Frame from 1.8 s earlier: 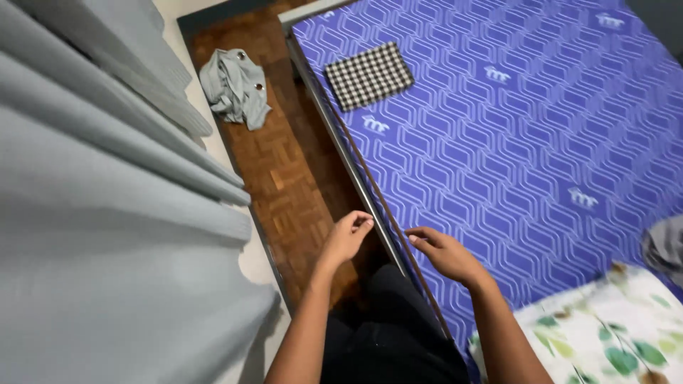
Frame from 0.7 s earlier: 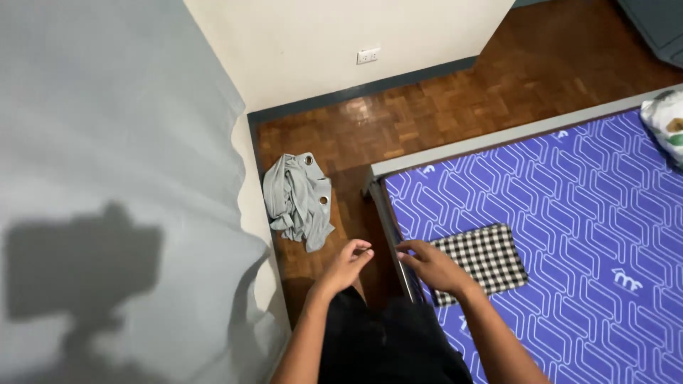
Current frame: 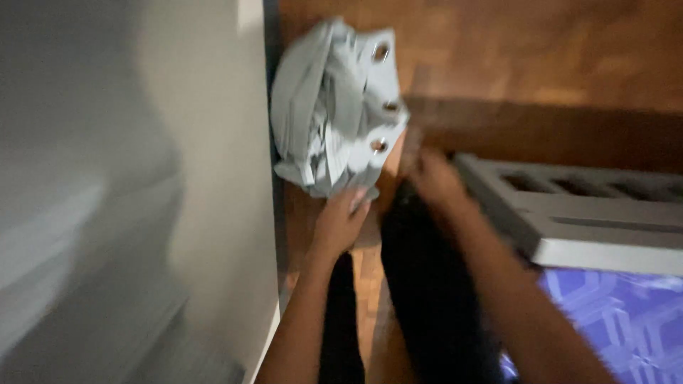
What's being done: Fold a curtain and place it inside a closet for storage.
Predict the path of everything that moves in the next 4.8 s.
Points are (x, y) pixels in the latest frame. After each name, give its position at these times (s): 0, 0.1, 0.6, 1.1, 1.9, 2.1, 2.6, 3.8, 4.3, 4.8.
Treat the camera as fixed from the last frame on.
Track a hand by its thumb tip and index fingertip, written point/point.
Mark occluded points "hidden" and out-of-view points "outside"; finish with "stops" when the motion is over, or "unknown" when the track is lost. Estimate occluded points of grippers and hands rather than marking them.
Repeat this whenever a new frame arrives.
light grey eyelet curtain: (335, 109) (335, 109) (335, 109) (339, 142) hidden hidden hidden hidden hidden hidden
left hand: (367, 204)/(362, 194) (370, 178)/(367, 168) (358, 225)/(355, 215) (373, 191)/(369, 179) unknown
right hand: (410, 171)/(419, 161) (393, 152)/(398, 144) (398, 184)/(406, 174) (400, 167)/(400, 163) unknown

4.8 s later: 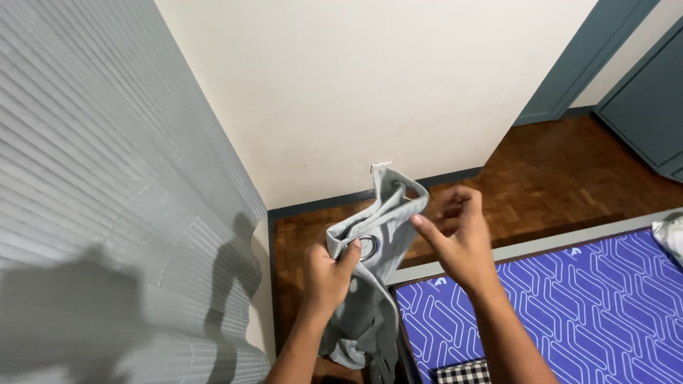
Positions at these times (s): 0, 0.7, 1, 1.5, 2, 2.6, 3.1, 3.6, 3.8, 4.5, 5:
light grey eyelet curtain: (368, 265) (377, 293) (372, 289) (391, 302) (371, 289) (412, 265) (405, 294) (387, 292) (388, 290) (387, 295) (394, 297)
left hand: (358, 250)/(353, 251) (311, 247)/(311, 242) (306, 210)/(299, 220) (410, 251)/(390, 224) (372, 243)/(376, 213) (385, 332)/(410, 316) (389, 246)/(390, 229) (380, 243)/(379, 213) (378, 243)/(377, 211) (393, 257)/(389, 221) (405, 249)/(389, 213)
right hand: (409, 220)/(444, 192) (447, 220)/(434, 225) (427, 230)/(419, 226) (396, 230)/(405, 221) (384, 273)/(383, 251) (422, 181)/(409, 173) (386, 222)/(392, 214) (402, 253)/(405, 260) (401, 226)/(412, 243) (406, 230)/(391, 230) (402, 213)/(392, 211)

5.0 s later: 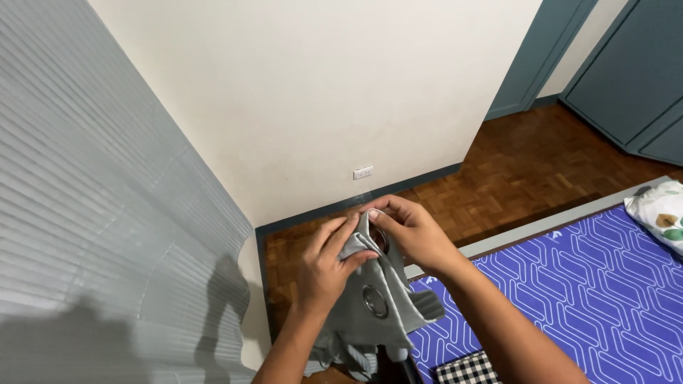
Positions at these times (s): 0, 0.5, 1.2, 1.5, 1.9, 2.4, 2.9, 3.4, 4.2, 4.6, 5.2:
light grey eyelet curtain: (371, 299) (363, 303) (343, 291) (343, 296) (335, 281) (329, 278) (339, 277) (336, 275) (370, 283) (380, 274) (404, 274)
left hand: (379, 251)/(360, 217) (347, 226)/(345, 225) (301, 224)/(281, 216) (283, 213)/(271, 210) (280, 234)/(274, 214) (268, 201)/(260, 197) (305, 183)/(281, 198) (284, 194)/(266, 203) (329, 228)/(318, 226) (311, 265)/(322, 235) (275, 256)/(275, 248)
right hand: (371, 217)/(362, 216) (370, 258)/(366, 261) (392, 278)/(401, 294) (369, 289)/(375, 299) (376, 254)/(382, 225) (350, 317)/(357, 304) (321, 297)/(360, 268) (370, 257)/(374, 248) (403, 233)/(408, 218) (429, 204)/(438, 194) (449, 215)/(455, 206)

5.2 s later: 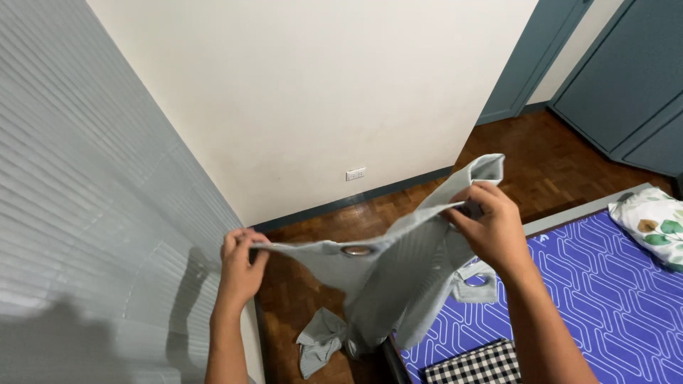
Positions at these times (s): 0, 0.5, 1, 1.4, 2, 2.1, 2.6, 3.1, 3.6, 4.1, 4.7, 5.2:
light grey eyelet curtain: (397, 272) (397, 281) (402, 267) (403, 261) (380, 275) (379, 273) (349, 273) (330, 278) (318, 271) (324, 281) (336, 280) (330, 280)
left hand: (267, 254)/(268, 245) (319, 319)/(322, 308) (392, 292)/(397, 269) (382, 284)/(395, 275) (326, 242)/(327, 236) (319, 230)/(321, 225) (273, 189)/(263, 162) (245, 160)/(239, 135) (289, 145)/(297, 132) (299, 191)/(313, 177) (328, 230)/(337, 205) (311, 213)/(323, 202)
right hand: (443, 214)/(449, 205) (441, 217)/(453, 220) (424, 207)/(432, 214) (419, 208)/(427, 210) (429, 211)/(437, 205) (426, 223)/(433, 211) (408, 273)/(420, 225) (429, 266)/(431, 265) (369, 297)/(356, 273) (366, 219)/(360, 200) (353, 224)/(350, 196) (336, 234)/(347, 203)

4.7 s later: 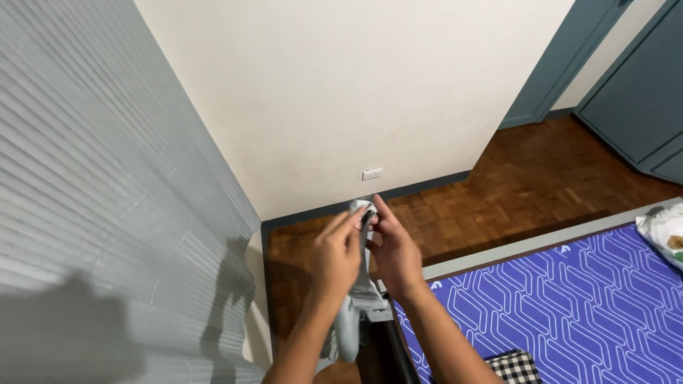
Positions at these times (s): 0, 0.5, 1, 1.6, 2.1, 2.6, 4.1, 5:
light grey eyelet curtain: (361, 279) (356, 279) (362, 289) (362, 277) (357, 285) (379, 267) (387, 272) (394, 286)
left hand: (355, 229)/(365, 205) (341, 211)/(353, 200) (357, 236)/(354, 234) (351, 221)/(345, 217) (327, 211)/(320, 199) (361, 240)/(357, 188) (369, 227)/(369, 225) (395, 266)/(383, 265)
right hand: (380, 224)/(376, 196) (361, 233)/(374, 203) (375, 220)/(375, 221) (384, 218)/(403, 206) (387, 275)/(385, 247) (410, 234)/(404, 200) (395, 223)/(396, 192) (412, 225)/(404, 222)

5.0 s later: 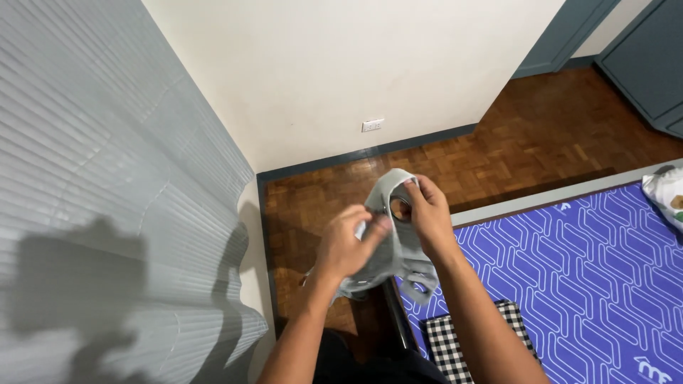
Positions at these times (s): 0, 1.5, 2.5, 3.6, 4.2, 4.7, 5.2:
light grey eyelet curtain: (386, 245) (367, 244) (397, 206) (378, 218) (421, 214) (419, 223) (373, 228)
left hand: (388, 225)/(376, 223) (377, 193)/(352, 176) (354, 203)/(353, 213) (343, 240)/(313, 218) (366, 216)/(360, 189) (383, 229)/(376, 240) (369, 231)/(365, 236)
right hand: (409, 182)/(401, 179) (381, 158)/(378, 149) (450, 137)/(453, 130) (429, 174)/(425, 147) (509, 163)/(493, 130) (481, 182)/(481, 156) (409, 239)/(397, 217)

